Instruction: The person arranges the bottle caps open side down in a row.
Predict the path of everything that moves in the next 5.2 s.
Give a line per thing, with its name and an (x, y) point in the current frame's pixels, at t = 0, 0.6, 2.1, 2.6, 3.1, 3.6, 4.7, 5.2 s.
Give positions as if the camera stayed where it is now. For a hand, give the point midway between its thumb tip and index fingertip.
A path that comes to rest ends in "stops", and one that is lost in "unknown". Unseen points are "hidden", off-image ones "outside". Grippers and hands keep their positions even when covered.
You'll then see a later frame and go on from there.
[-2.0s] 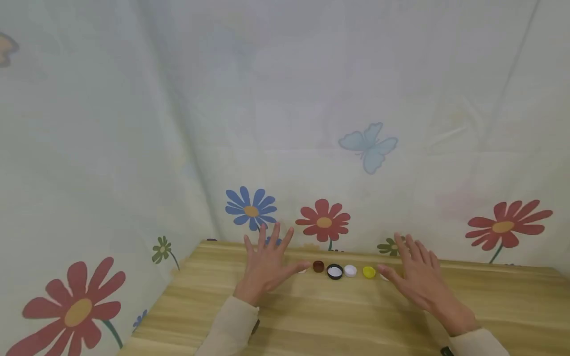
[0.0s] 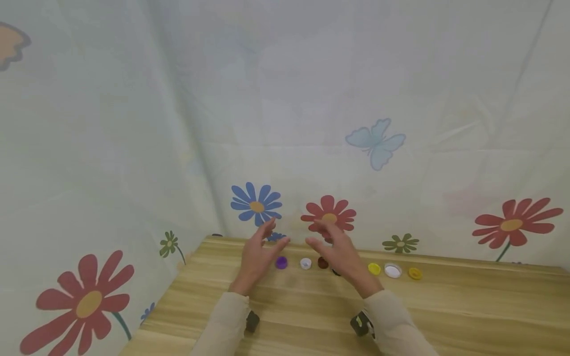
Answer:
left hand: (277, 227) (268, 229) (274, 253) (274, 259) (273, 259) (276, 262) (281, 255) (281, 255)
right hand: (304, 229) (291, 236) (283, 254) (280, 259) (278, 261) (280, 262) (287, 256) (286, 254)

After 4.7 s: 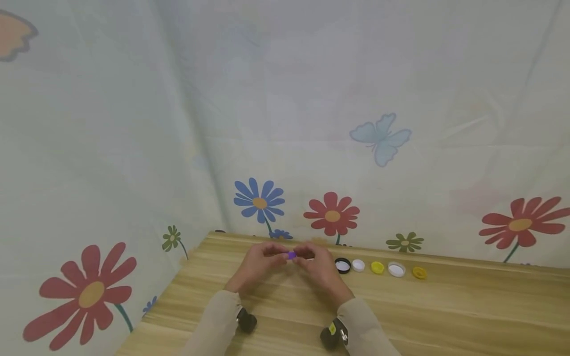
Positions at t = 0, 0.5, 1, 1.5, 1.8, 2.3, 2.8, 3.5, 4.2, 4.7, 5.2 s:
purple bottle cap: (291, 255) (290, 252) (290, 253) (289, 253) (290, 253) (291, 258) (291, 264) (291, 272) (292, 274) stops
left hand: (283, 252) (282, 252) (282, 248) (285, 252) (285, 252) (285, 256) (284, 262) (285, 270) (286, 272) (286, 271) (291, 259)
right hand: (289, 253) (288, 251) (289, 250) (287, 248) (285, 251) (286, 256) (288, 264) (288, 273) (290, 274) (290, 274) (295, 262)

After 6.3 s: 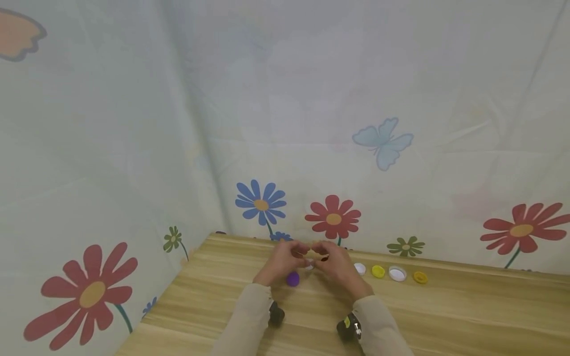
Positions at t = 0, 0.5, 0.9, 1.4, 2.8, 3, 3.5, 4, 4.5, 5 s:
small white bottle cap with printed top: (309, 265) (309, 265) (309, 263) (309, 262) (313, 252) (314, 253) (317, 254) (316, 258) (315, 259) (316, 263)

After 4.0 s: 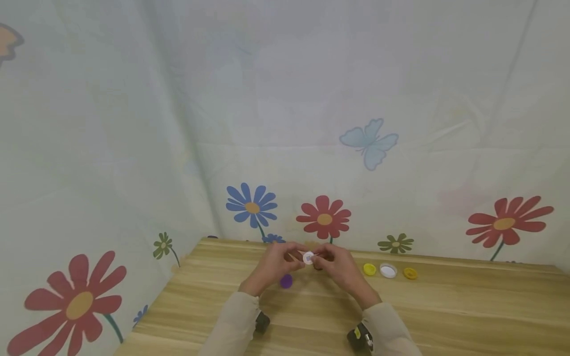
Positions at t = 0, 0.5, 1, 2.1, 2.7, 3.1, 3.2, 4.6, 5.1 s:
small white bottle cap with printed top: (308, 258) (308, 259) (308, 263) (304, 275) (304, 278) stops
left hand: (300, 256) (300, 257) (301, 263) (299, 274) (298, 277) (297, 280) (297, 280) (299, 263) (305, 254)
right hand: (306, 255) (305, 256) (304, 262) (301, 274) (301, 278) (300, 279) (300, 278) (307, 261) (315, 253)

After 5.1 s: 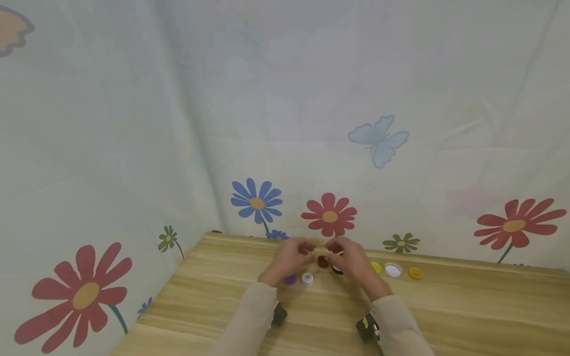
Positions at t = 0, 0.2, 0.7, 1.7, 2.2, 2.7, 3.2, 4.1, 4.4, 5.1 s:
left hand: (309, 251) (311, 252) (314, 255) (314, 259) (314, 253) (319, 253) (324, 254) (323, 254) (322, 257) (320, 262)
right hand: (320, 251) (320, 254) (317, 255) (318, 257) (321, 252) (323, 252) (327, 254) (326, 254) (326, 258) (325, 262)

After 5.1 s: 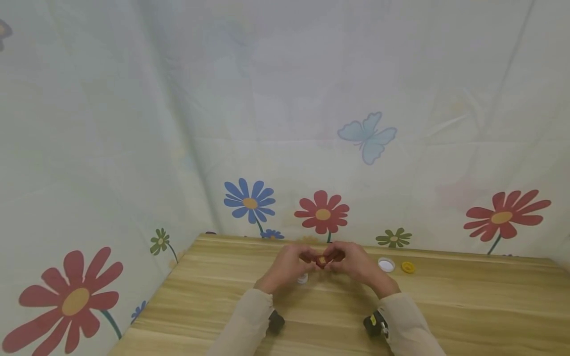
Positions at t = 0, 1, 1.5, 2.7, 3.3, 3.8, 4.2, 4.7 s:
dark red-brown bottle cap: (322, 261) (321, 272) (320, 276) stops
left hand: (314, 260) (314, 272) (313, 275) (320, 261) (325, 254) (325, 258) stops
right hand: (319, 260) (317, 272) (317, 275) (323, 259) (329, 254) (329, 258) (328, 263) (329, 258)

